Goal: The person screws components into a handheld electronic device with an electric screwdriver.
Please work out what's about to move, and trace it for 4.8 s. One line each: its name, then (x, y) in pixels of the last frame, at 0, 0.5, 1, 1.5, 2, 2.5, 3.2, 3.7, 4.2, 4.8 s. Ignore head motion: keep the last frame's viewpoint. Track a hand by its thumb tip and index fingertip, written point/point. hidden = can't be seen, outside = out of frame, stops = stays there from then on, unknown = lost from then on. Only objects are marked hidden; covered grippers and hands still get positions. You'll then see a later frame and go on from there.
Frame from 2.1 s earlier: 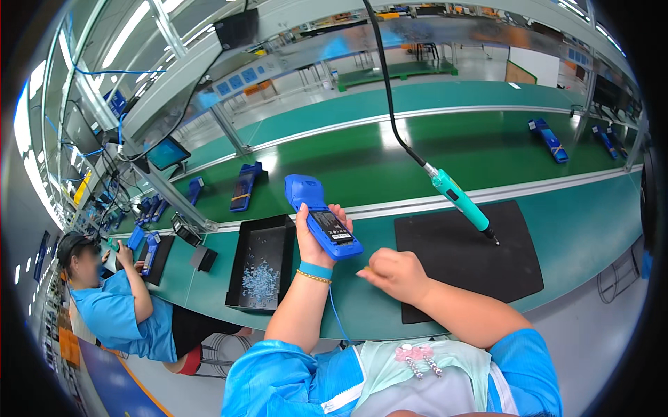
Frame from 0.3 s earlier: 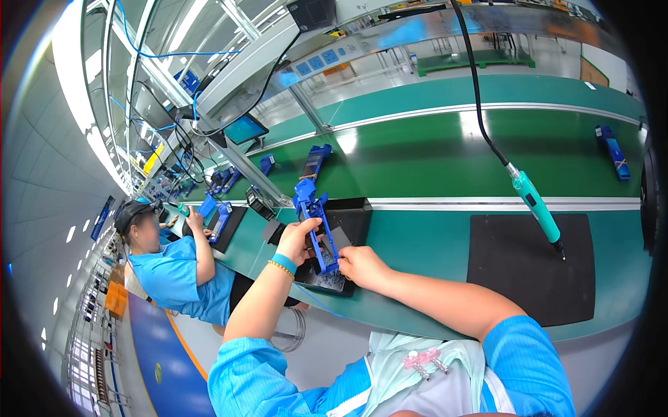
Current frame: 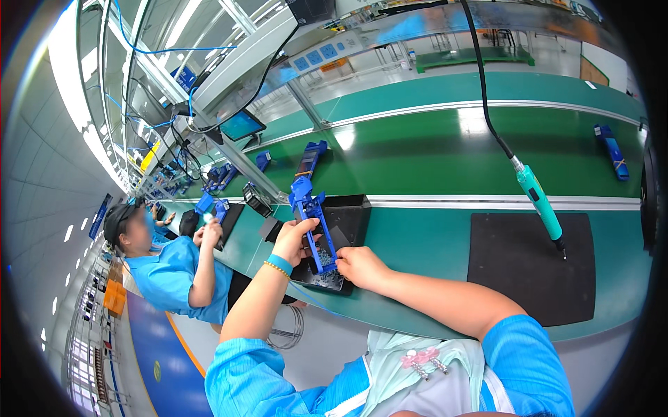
blue handheld terminal body: (307, 222) (307, 222) (296, 225) (289, 226) (289, 235) stops
left hand: (317, 219)/(313, 223) (316, 223)/(312, 223) (299, 222)/(305, 223) (291, 223)/(298, 221) (286, 235)/(302, 223) (286, 232)/(300, 221) (294, 237)/(303, 221) stops
right hand: (336, 263)/(338, 260) (334, 263)/(341, 264) (342, 246)/(347, 245) (343, 249)/(347, 249) (346, 247)/(350, 250) (358, 244)/(334, 228) (337, 231)/(341, 235) stops

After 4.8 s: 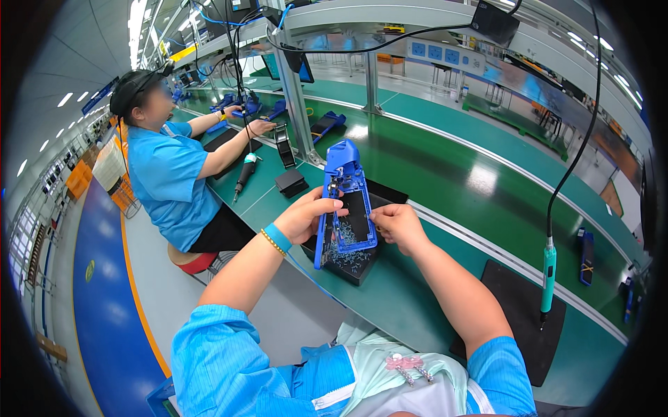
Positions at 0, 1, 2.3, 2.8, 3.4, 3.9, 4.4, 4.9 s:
blue handheld terminal body: (328, 200) (320, 201) (321, 198) (320, 201) (325, 202) (320, 204) (315, 204) (321, 206)
blue plastic back cover frame: (353, 206) (350, 207) (346, 206) (348, 205) (362, 205) (366, 207) (377, 197) (384, 197)
yellow rubber band: hidden (382, 230) (379, 212) (381, 214) (377, 214) (369, 215) (368, 218) hidden
left hand: (339, 203)/(342, 192) (323, 192)/(337, 188) (321, 185)/(340, 189) (321, 188)/(339, 191) (323, 191)/(342, 193) (316, 190)/(338, 200) (300, 184)/(335, 198) (308, 186)/(341, 200)
right hand: (371, 215)/(370, 220) (371, 215)/(366, 217) (369, 210)/(366, 209) (367, 211)/(364, 210) (370, 213)/(366, 211) (355, 213)/(355, 214) stops

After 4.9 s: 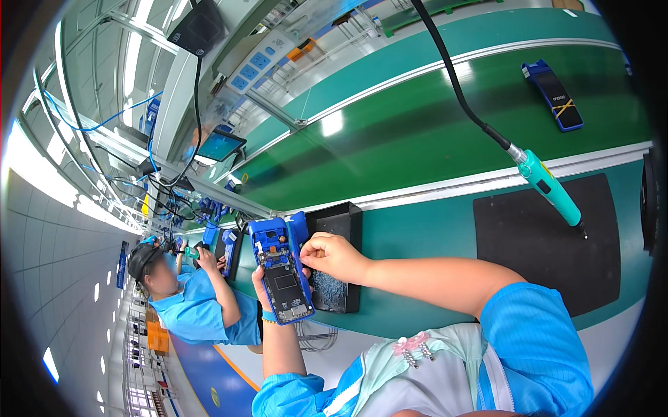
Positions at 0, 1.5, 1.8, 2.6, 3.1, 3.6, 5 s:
blue handheld terminal body: (280, 271) (274, 275) (271, 274) (261, 275) (285, 268) (294, 247) (330, 169)
blue plastic back cover frame: (300, 243) (302, 262) (301, 261) (370, 145) (389, 118) stops
flat black battery: hidden hidden hidden (333, 261) (333, 261) hidden (296, 268)
yellow rubber band: hidden hidden hidden hidden hidden (334, 286) (393, 153)
left hand: (257, 266)/(293, 253) (265, 273)/(285, 256) (266, 271)/(284, 255) (239, 271)/(275, 247) (259, 266)/(296, 243) (274, 259)/(305, 231) (339, 266)/(309, 242)
right hand: (301, 259)/(301, 257) (323, 255)/(319, 254) (318, 259)/(323, 257) (379, 144)/(386, 142) (360, 177)/(386, 187) (352, 244)/(352, 257) (410, 150)/(407, 129)

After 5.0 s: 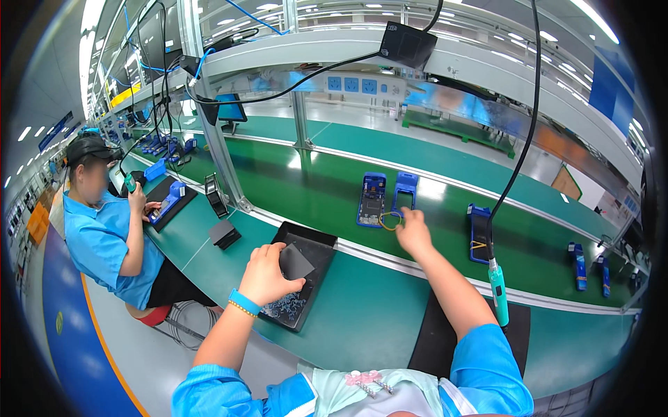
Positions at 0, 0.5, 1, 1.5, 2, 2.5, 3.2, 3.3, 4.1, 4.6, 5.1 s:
flat black battery: (295, 262) (353, 251) (434, 225) stops
yellow rubber band: (390, 220) (399, 234) stops
blue handheld terminal with rubber band: (480, 234) (480, 234) (480, 234) (476, 228) (433, 295) (432, 293) (430, 292) (430, 292) (428, 287) stops
left hand: (299, 282)/(282, 246) (339, 303)/(321, 249) (357, 352)/(363, 313) (392, 345)/(403, 312) (395, 261)/(415, 252) (388, 248)/(435, 248) (395, 252)/(431, 259) (395, 253)/(433, 260) (419, 269)/(426, 266) stops
right hand: (397, 226)/(404, 209) (367, 255)/(360, 246) (418, 218)/(433, 209) (451, 239)/(476, 232) (449, 282)/(416, 287) (449, 293)/(435, 292) (431, 319)/(435, 315) (430, 321)/(434, 317) (411, 337)/(422, 327) (411, 341)/(422, 335) (406, 345)/(415, 341)

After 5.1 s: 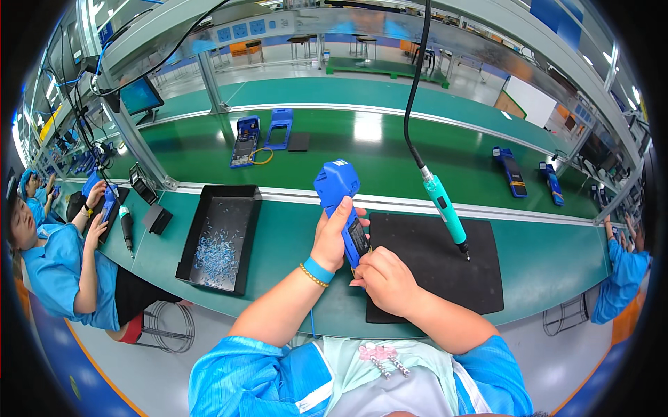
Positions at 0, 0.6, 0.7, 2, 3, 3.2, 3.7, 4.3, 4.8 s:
blue handheld terminal with rubber band: (344, 215) (347, 223) (347, 223) (407, 247) (383, 246) (388, 245) (388, 245) (388, 245) (392, 240)
teal electric screwdriver: (446, 210) (446, 210) (446, 210) (446, 210) (446, 210) (432, 203) (457, 182) (521, 189) (503, 190)
left hand: (341, 197)/(353, 197) (319, 193)/(363, 192) (316, 192)/(364, 192) (368, 238)/(364, 198) (378, 258)/(370, 217) (381, 276)/(372, 215) (376, 299)/(388, 227) (377, 301)/(391, 238) (400, 319)/(414, 302)
right hand: (354, 284)/(361, 277) (386, 253)/(392, 243) (391, 249)/(396, 237) (414, 247)/(417, 239) (459, 245)/(475, 229) (414, 227)/(430, 195) (437, 208)/(432, 185) (519, 202)/(472, 187) (510, 222)/(450, 190)

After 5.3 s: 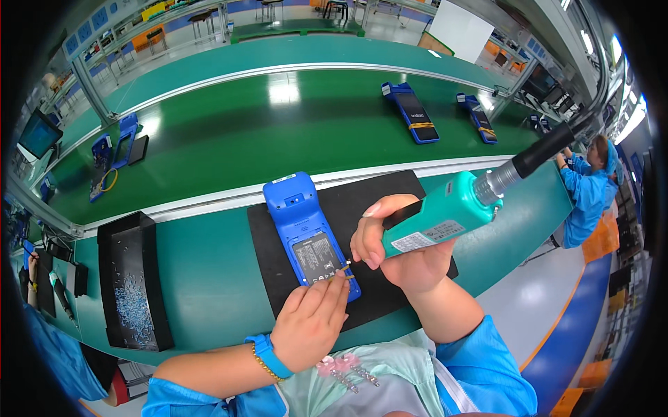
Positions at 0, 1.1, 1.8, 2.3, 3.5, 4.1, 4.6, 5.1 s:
teal electric screwdriver: (434, 218) (428, 226) (420, 226) (399, 225) (447, 225) (348, 296) (321, 277) (298, 290)
left hand: (340, 319)/(344, 288) (338, 314)/(344, 288) (337, 314)/(346, 286) (337, 312)/(346, 283) (336, 312)/(345, 285) (336, 331)/(335, 300) stops
right hand: (473, 228)/(366, 213) (475, 240)/(361, 226) (424, 225)/(348, 244) (439, 229)/(322, 223) (501, 225)/(381, 214) (439, 253)/(300, 240) (423, 267)/(295, 249) (395, 269)/(276, 258)

